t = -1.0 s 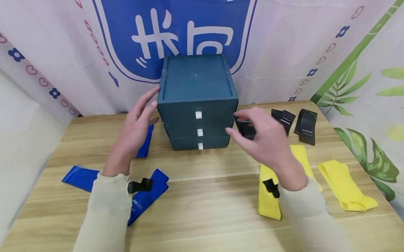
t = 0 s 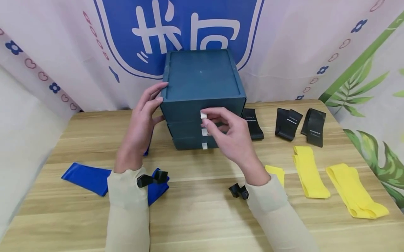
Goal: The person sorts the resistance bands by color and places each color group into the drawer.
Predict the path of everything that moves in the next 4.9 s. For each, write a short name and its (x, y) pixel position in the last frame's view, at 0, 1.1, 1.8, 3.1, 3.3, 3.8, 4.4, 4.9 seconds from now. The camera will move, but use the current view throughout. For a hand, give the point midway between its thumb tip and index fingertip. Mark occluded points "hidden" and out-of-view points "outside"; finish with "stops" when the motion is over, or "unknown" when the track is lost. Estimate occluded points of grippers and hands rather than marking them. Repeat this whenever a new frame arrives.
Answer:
teal top drawer with white tab: (202, 110) (202, 110) (203, 113) (207, 134) (208, 136) (209, 138) stops
right hand: (197, 117) (197, 116) (199, 122) (206, 158) (206, 164) (206, 169) (206, 174) (250, 175)

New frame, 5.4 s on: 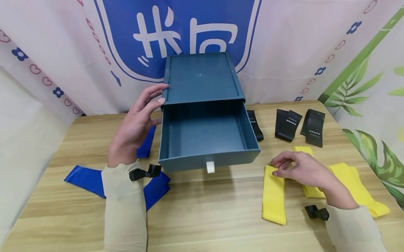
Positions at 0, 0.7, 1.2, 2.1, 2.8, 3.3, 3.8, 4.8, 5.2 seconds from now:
yellow resistance band: (274, 195) (273, 199) (274, 196) (273, 186) (275, 125) (252, 95) (190, 114) (204, 133) (206, 134)
right hand: (265, 170) (269, 175) (269, 173) (274, 167) (282, 117) (254, 76) (189, 95) (210, 114) (215, 114)

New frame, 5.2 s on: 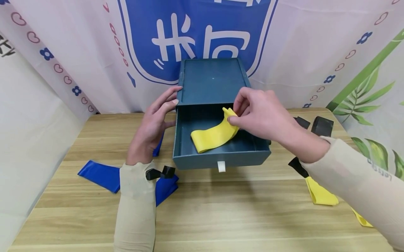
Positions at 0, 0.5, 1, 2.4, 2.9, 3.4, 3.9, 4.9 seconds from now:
yellow resistance band: (320, 192) (320, 192) (320, 192) (320, 192) (320, 192) (309, 175) (310, 175) (309, 151)
right hand: (227, 116) (243, 108) (286, 112) (315, 154) (309, 153) (302, 160) (303, 162) (312, 151)

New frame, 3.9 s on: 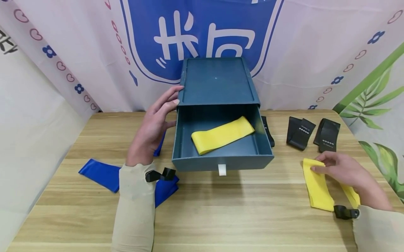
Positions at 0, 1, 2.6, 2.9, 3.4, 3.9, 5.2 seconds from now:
yellow resistance band: (317, 184) (317, 163) hidden (208, 123) (195, 128) (207, 134) (220, 138)
right hand: (307, 165) (318, 154) unknown

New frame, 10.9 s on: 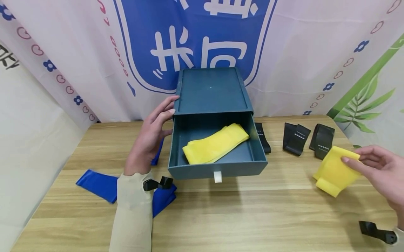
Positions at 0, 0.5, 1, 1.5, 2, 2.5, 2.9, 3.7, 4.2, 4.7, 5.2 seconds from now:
yellow resistance band: (337, 171) (325, 156) (315, 139) (291, 112) (259, 103) (211, 119) (192, 129) (208, 136) (213, 140) stops
right hand: (339, 156) (331, 143) (322, 125) (298, 99) (263, 85) (212, 99) (196, 108) (213, 119) (222, 124) (230, 122) (238, 122)

